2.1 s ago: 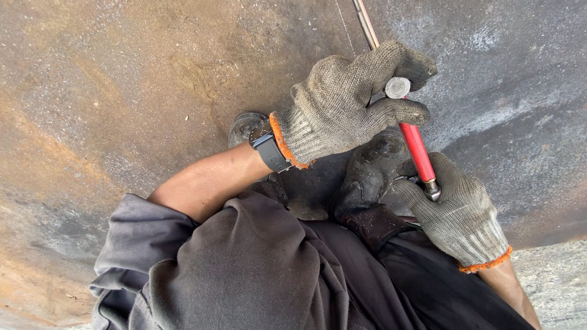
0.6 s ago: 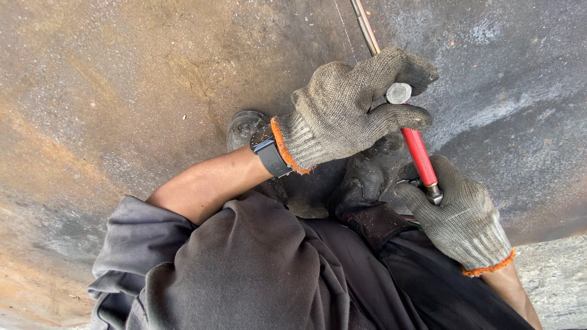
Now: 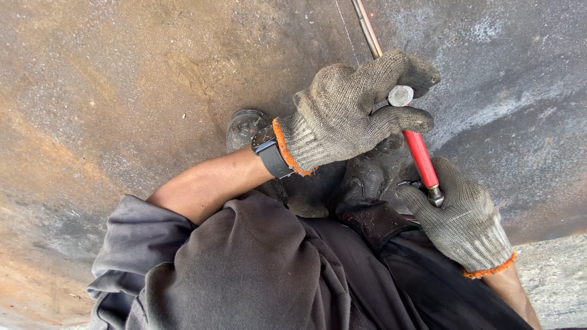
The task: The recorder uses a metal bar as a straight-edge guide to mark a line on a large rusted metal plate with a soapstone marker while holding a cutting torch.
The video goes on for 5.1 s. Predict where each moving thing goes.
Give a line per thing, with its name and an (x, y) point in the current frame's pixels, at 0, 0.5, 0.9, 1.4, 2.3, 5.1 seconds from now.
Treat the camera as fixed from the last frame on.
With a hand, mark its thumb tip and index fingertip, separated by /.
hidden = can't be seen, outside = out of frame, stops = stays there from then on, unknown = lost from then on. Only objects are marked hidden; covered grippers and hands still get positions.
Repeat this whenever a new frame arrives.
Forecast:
cutting torch with red handle: (415, 147) (416, 149) (417, 152) (418, 153) (436, 139) hidden
left hand: (420, 124)/(418, 73) (424, 128)/(428, 76) (425, 129)/(430, 81) (423, 130)/(428, 80) (421, 135)/(450, 97) (398, 93)/(408, 112)
right hand: (395, 192)/(419, 173) (399, 195)/(419, 175) (397, 197)/(419, 177) (394, 196)/(420, 179) (409, 182)/(430, 170) unknown

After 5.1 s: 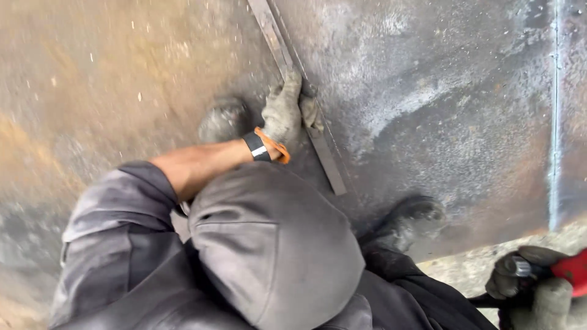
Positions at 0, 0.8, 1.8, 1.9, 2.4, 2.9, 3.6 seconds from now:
cutting torch with red handle: hidden (554, 194) (473, 193) (460, 177) (408, 133) (478, 232) (392, 129)
flat metal guide bar with handle: (292, 82) (288, 130) (270, 181) (263, 194) (256, 217) (272, 218) (283, 172)
left hand: (295, 73)/(309, 91) (264, 100)/(268, 93) (256, 182)/(270, 182) (250, 198)/(267, 202) (241, 226)/(259, 230) (241, 219)/(261, 223) (277, 177)/(291, 185)

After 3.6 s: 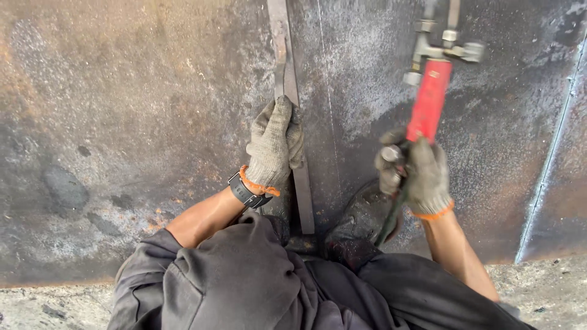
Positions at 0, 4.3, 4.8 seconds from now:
cutting torch with red handle: (430, 96) hidden (561, 250)
flat metal guide bar with handle: (291, 96) (330, 117) (330, 117)
left hand: (283, 98)/(294, 117) (324, 231)/(305, 228) (341, 113)/(337, 108)

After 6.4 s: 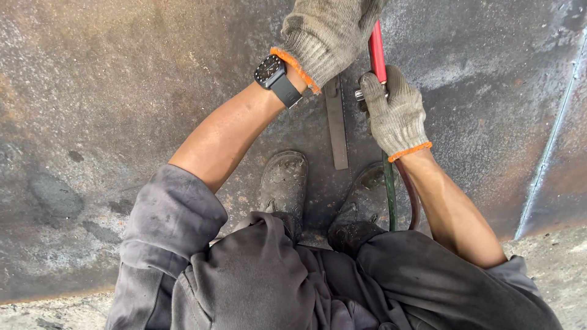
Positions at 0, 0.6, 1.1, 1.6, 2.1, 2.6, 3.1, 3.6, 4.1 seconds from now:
cutting torch with red handle: (376, 44) (380, 45) (378, 46) (380, 42) (378, 48) (378, 51) (448, 39) (430, 34) (387, 40)
flat metal guide bar with handle: (334, 103) (334, 103) (334, 103) (334, 103) (330, 81) (328, 82) (336, 100) stops
left hand: (376, 24)/(375, 3) (348, 61)/(347, 45) (377, 33)/(375, 16) (351, 135)/(373, 129) (327, 171)/(345, 161) (333, 169)/(348, 161) (330, 142)/(358, 134) unknown
right hand: (364, 80)/(373, 81) (368, 80)/(378, 81) (370, 78)/(377, 81) (371, 75)/(375, 77) (367, 75)/(372, 82) (367, 75)/(371, 82) (433, 76)/(438, 81) (416, 75)/(418, 76) (370, 81)/(381, 81)

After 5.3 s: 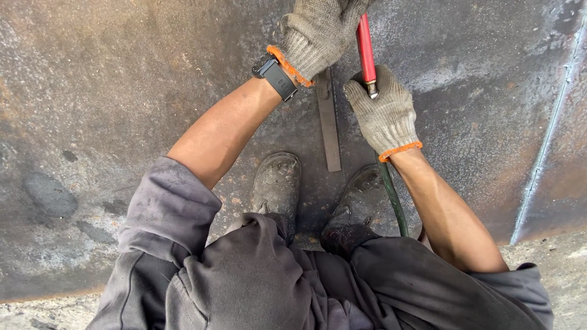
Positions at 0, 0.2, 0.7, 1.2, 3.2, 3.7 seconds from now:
left hand: (311, 84)/(311, 79) (307, 96)/(306, 91) (313, 104)/(311, 99) (322, 99)/(319, 94) (339, 34)/(333, 38) (351, 14)/(347, 24)

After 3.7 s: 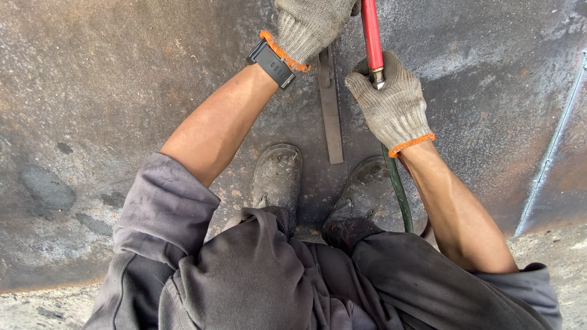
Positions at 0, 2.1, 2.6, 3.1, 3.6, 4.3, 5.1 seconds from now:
cutting torch with red handle: (371, 29) (373, 38) (374, 40) (373, 41) (373, 44) (372, 45) (372, 50)
right hand: (348, 79)/(363, 75) (351, 86)/(365, 82) (351, 89)/(364, 84) (350, 90)/(363, 87) (349, 92)/(362, 88) (363, 81)/(360, 76) (362, 83)/(359, 82)

